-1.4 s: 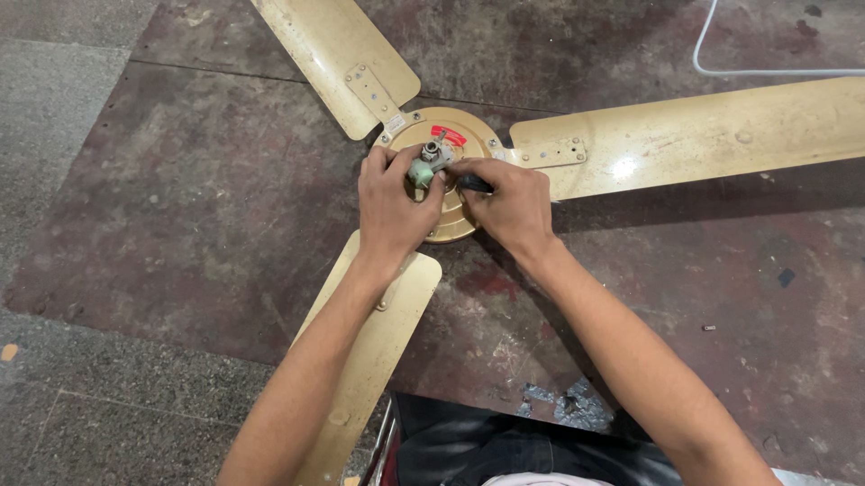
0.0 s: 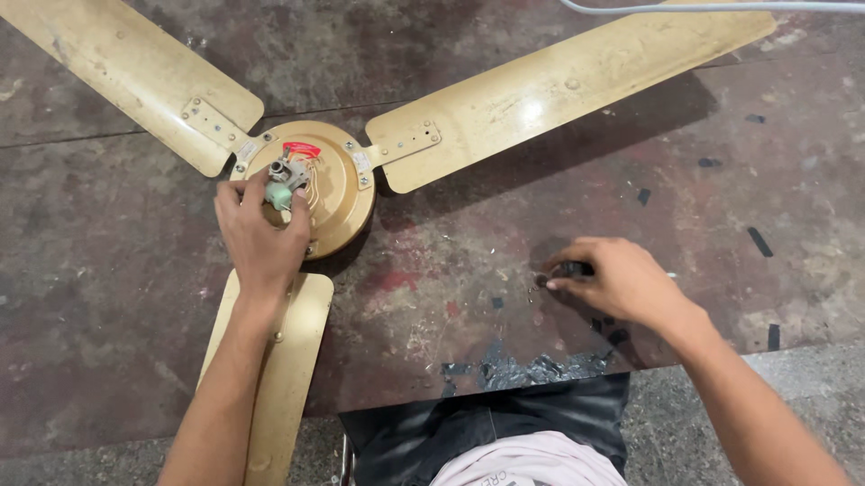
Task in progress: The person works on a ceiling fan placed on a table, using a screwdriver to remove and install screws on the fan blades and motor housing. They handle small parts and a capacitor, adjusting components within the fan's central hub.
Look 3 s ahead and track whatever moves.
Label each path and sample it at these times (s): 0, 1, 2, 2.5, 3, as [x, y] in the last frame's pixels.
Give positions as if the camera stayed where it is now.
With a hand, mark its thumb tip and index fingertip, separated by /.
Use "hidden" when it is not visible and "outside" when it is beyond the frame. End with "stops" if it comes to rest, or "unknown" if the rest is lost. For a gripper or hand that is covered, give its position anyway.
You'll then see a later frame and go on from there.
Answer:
black-handled screwdriver: [570, 270] [467, 236] [343, 189] [339, 192] [340, 197]
left hand: [300, 196]/[269, 169] [310, 206]/[278, 173] [309, 213]/[277, 176] stops
right hand: [552, 284]/[549, 266] [428, 249]/[428, 241] [315, 188]/[319, 175] stops

